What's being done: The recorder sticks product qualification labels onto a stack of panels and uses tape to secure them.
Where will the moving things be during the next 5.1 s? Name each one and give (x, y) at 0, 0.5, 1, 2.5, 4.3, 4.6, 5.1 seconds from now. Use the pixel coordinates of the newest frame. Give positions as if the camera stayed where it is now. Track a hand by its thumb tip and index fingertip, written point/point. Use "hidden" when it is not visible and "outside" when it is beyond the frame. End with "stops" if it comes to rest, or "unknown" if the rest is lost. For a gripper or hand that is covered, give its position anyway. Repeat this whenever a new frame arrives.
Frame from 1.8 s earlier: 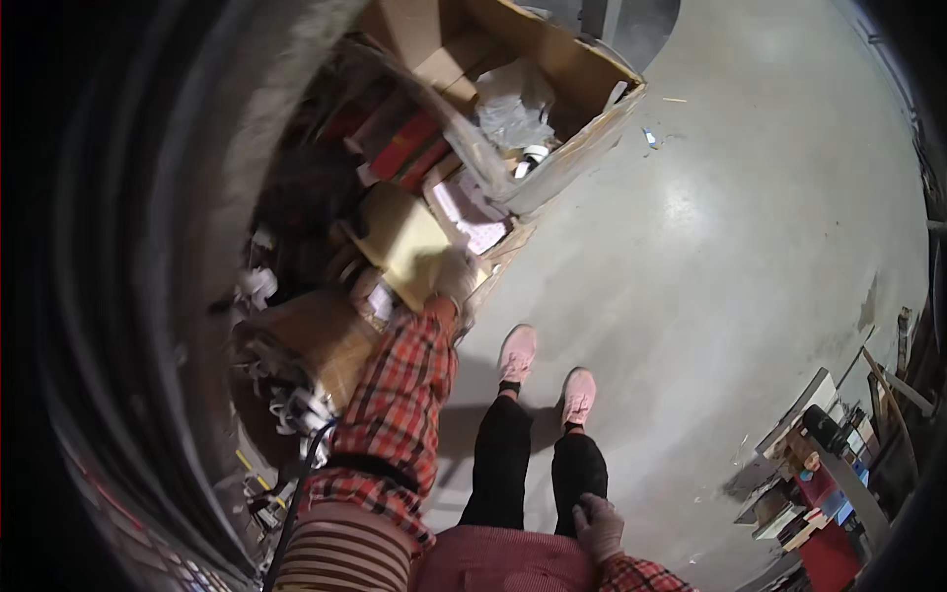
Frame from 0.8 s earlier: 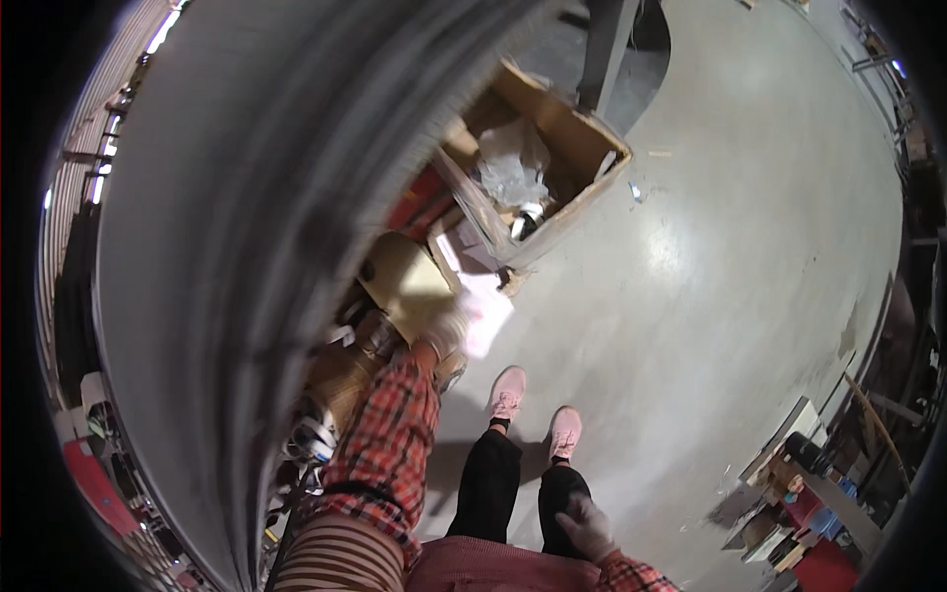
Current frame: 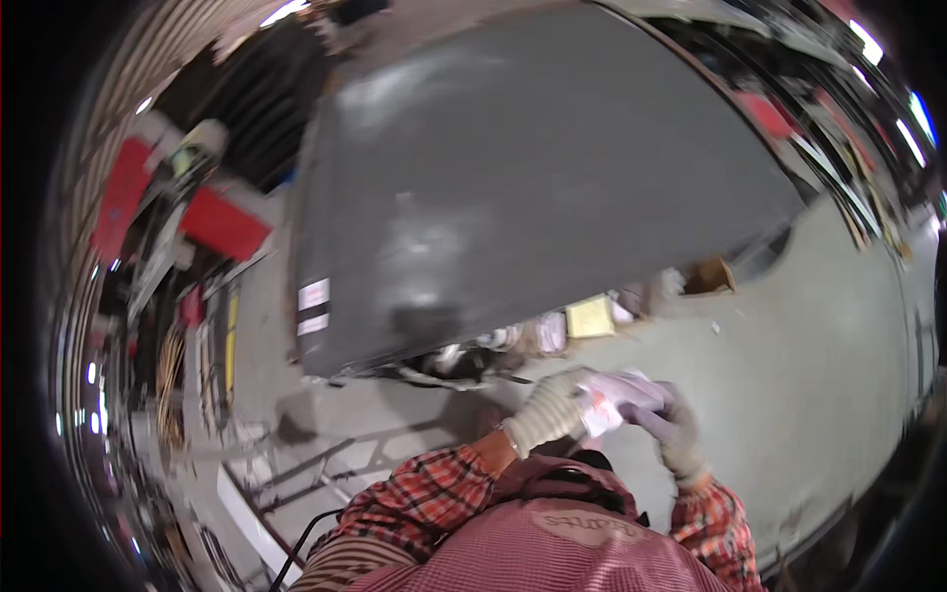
stack of white paper labels: (614, 400) (417, 426) (402, 394) (471, 380) (549, 358) (590, 350) (606, 354)
left hand: (601, 396)/(598, 384) (421, 400)/(423, 386) (397, 357)/(404, 349) (472, 347)/(482, 322) (556, 300)/(558, 293) (584, 303)/(594, 303) (594, 304)/(598, 301)
right hand: (632, 413)/(638, 380) (415, 433)/(417, 416) (413, 397)/(425, 394) (484, 384)/(486, 377) (569, 353)/(567, 348) (610, 349)/(604, 342) (626, 353)/(619, 349)

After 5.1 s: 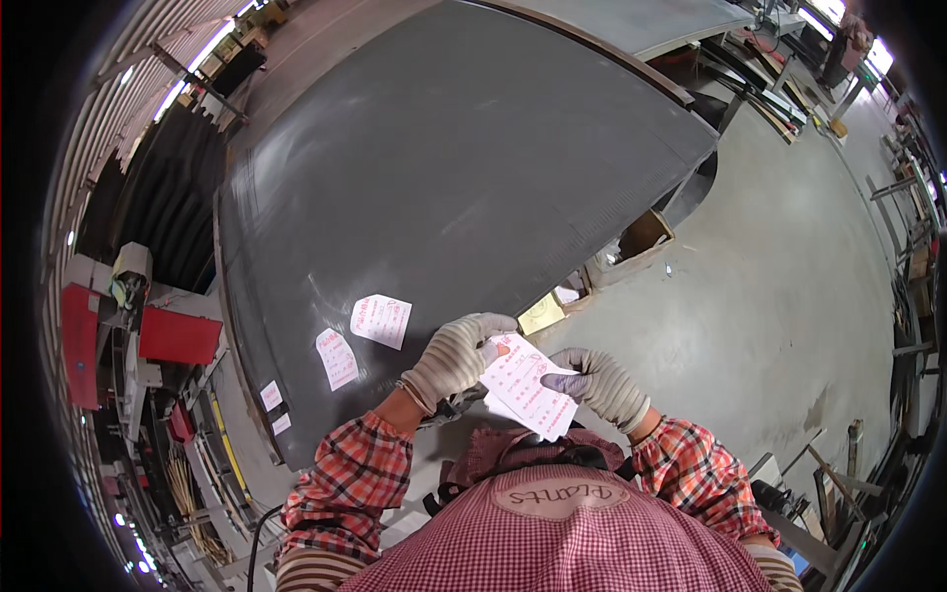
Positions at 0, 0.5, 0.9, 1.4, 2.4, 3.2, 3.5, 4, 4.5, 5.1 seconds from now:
stack of white paper labels: (530, 389) (546, 394) (552, 395) (558, 369) (564, 338) (577, 301) (600, 287) (604, 290) (604, 289) (630, 276)
white label with red print: hidden hidden hidden (497, 310) (451, 260) stops
white label with red print: hidden hidden hidden hidden hidden hidden hidden (563, 229) (520, 219) (520, 219)
left hand: (504, 340)/(509, 331) (492, 351)/(513, 342) (501, 358)/(516, 346) (462, 316)/(467, 316) (530, 288)/(534, 292) (544, 249)/(561, 240) (567, 236)/(577, 231) (540, 223)/(535, 202) (583, 253)/(579, 253) (601, 227)/(609, 234)
right hand: (552, 379)/(547, 373) (571, 358)/(558, 373) (573, 362)/(556, 378) (589, 354)/(580, 366) (601, 319)/(592, 321) (597, 281)/(579, 281) (617, 262)/(599, 268) (624, 271)/(611, 274) (627, 271)/(615, 270) (647, 257)/(629, 259)

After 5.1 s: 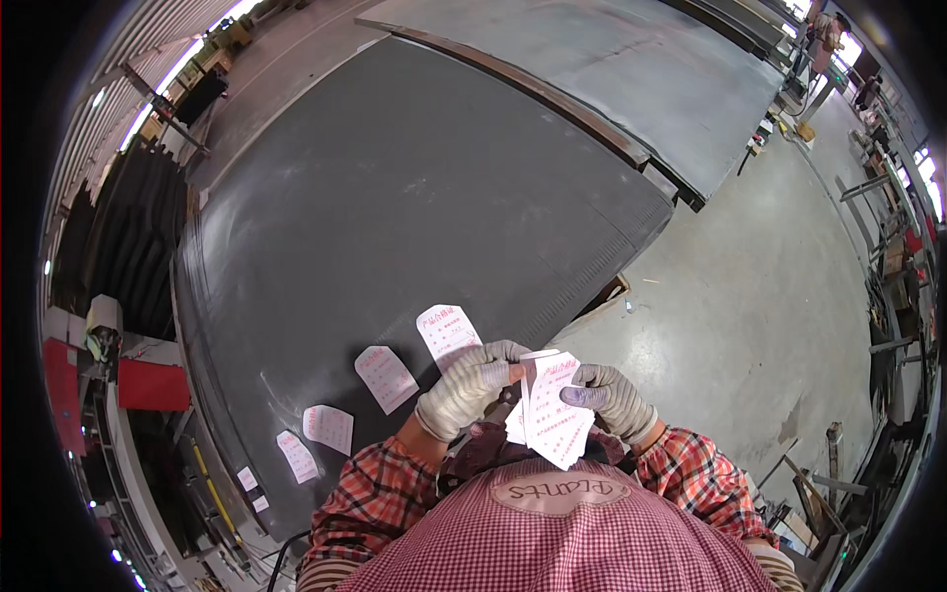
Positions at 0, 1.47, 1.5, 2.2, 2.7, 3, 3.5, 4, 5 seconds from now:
stack of white paper labels: (552, 411) (631, 333) (632, 331) (634, 333) (600, 384) (507, 427) (482, 405) (461, 386) (461, 386)
left hand: (521, 365)/(533, 363) (622, 296)/(611, 270) (629, 304)/(621, 277) (591, 184)/(575, 164) (600, 401)/(604, 390) (504, 430)/(506, 425) (497, 384)/(493, 384) (516, 497)/(510, 491) (420, 577)/(418, 574)
right hand: (571, 392)/(554, 388) (670, 297)/(661, 307) (670, 295)/(662, 304) (670, 315)/(661, 316) (612, 399)/(611, 387) (548, 478)/(560, 465) (581, 515)/(584, 510) outside outside

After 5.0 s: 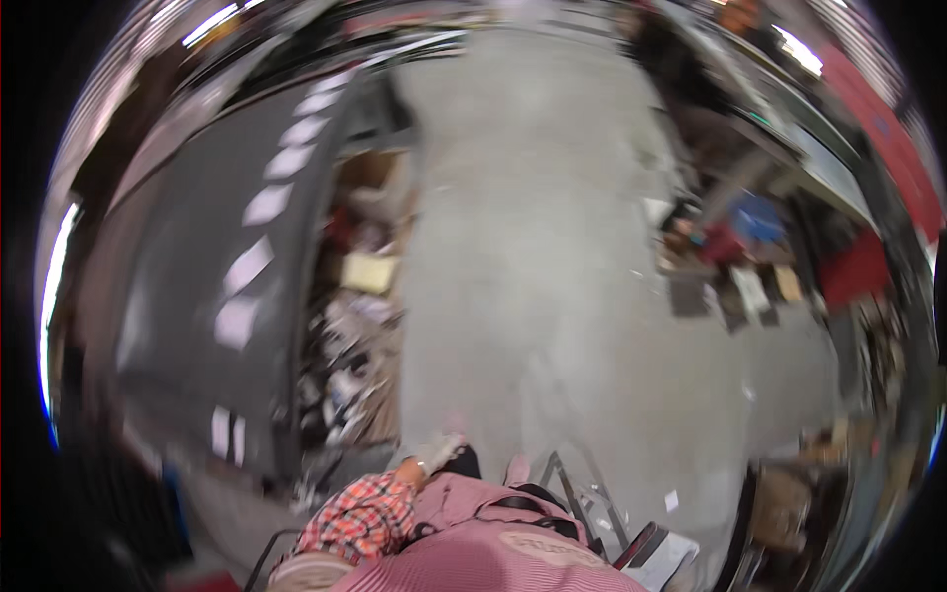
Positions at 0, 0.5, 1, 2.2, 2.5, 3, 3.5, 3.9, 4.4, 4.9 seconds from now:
metal stand with white top: (660, 561) (598, 436) (472, 413) (432, 460) stops
labeled bundle of dark gray panel strips: (166, 411) (166, 411) (166, 411) (166, 411) (182, 415) (198, 419) (199, 427) (223, 436) (232, 438) (232, 438)
left hand: (464, 438)/(465, 447) (404, 466)/(410, 461) (233, 417)/(210, 407) (254, 410)/(226, 401) (255, 411)/(227, 403) (283, 420)/(248, 411) (292, 473)/(295, 473) (335, 477)/(343, 469) (434, 547)/(422, 537) (434, 561)/(427, 552)
right hand: (686, 523)/(683, 529) (615, 390)/(617, 397) (433, 358)/(454, 348) (309, 385)/(303, 415) (306, 392)/(303, 413) (339, 407)/(341, 417) (296, 416)/(314, 403) (333, 415)/(360, 406) (395, 537)/(396, 533) (430, 559)/(413, 567)

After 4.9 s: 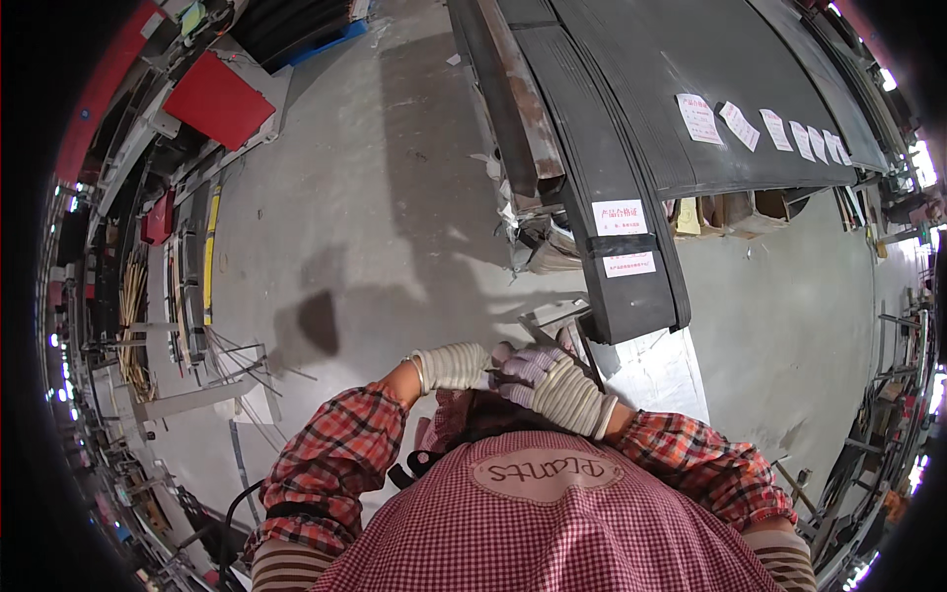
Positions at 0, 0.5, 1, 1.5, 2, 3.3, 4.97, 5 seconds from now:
labeled bundle of dark gray panel strips: (580, 126) (580, 126) (580, 126) (580, 126) (580, 126) (580, 126) (607, 179) (605, 180)
roll of black tape: hidden (526, 377) (570, 320) (682, 310) hidden (661, 264) hidden hidden
left hand: (486, 390)/(487, 375) (506, 393)/(506, 367) (538, 346)/(545, 311) (584, 300)/(575, 304) (557, 270)/(571, 270) (638, 258)/(619, 208) (613, 234)/(567, 221) (612, 233)/(566, 217)
right hand: (525, 405)/(504, 387) (550, 421)/(539, 407) (549, 390)/(562, 354) (686, 323)/(677, 296) (640, 255)/(613, 270) (652, 257)/(653, 264) (647, 226)/(653, 241) (644, 229)/(652, 240)

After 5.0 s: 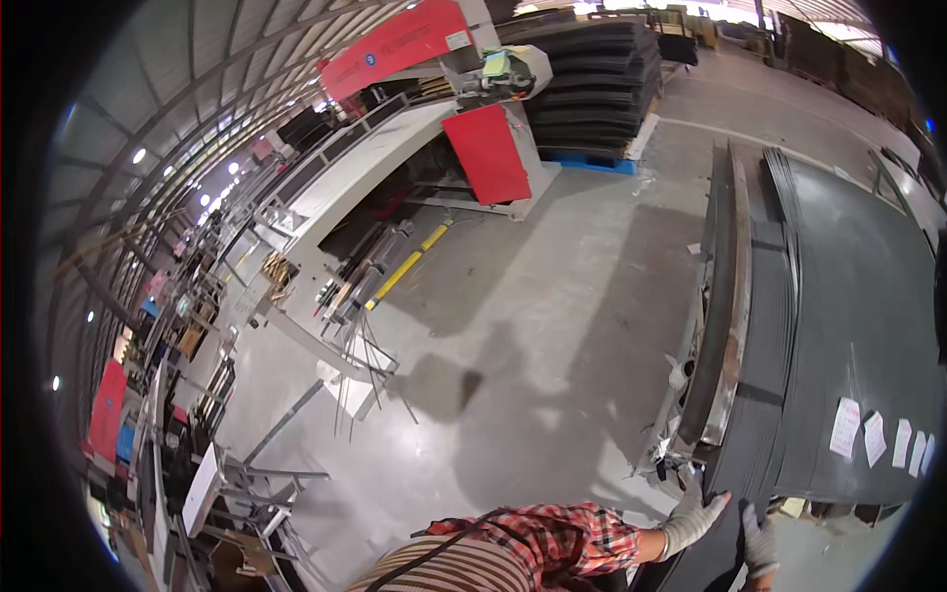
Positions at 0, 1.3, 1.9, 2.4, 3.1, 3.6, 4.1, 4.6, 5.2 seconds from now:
labeled bundle of dark gray panel strips: (747, 459) (751, 456) (751, 456) (751, 456) (739, 468) stops
roll of black tape: hidden (782, 526) (669, 509) (750, 517) (735, 552) (744, 540) (749, 526) (786, 543) (751, 524)
left hand: (724, 502)/(701, 469) (690, 508)/(686, 503) (674, 501)/(668, 501) (737, 523)/(742, 502) (701, 551)/(709, 492) (715, 496)/(687, 477) (705, 519)/(690, 498) (708, 497)/(699, 474) (672, 512)/(665, 509)
right hand: (748, 511)/(748, 520) (787, 546)/(778, 515) (706, 530)/(777, 496) (762, 517)/(809, 478) (736, 547)/(743, 538) (742, 530)/(749, 514) (757, 505)/(747, 517) (806, 518)/(787, 520) (742, 526)/(732, 516)

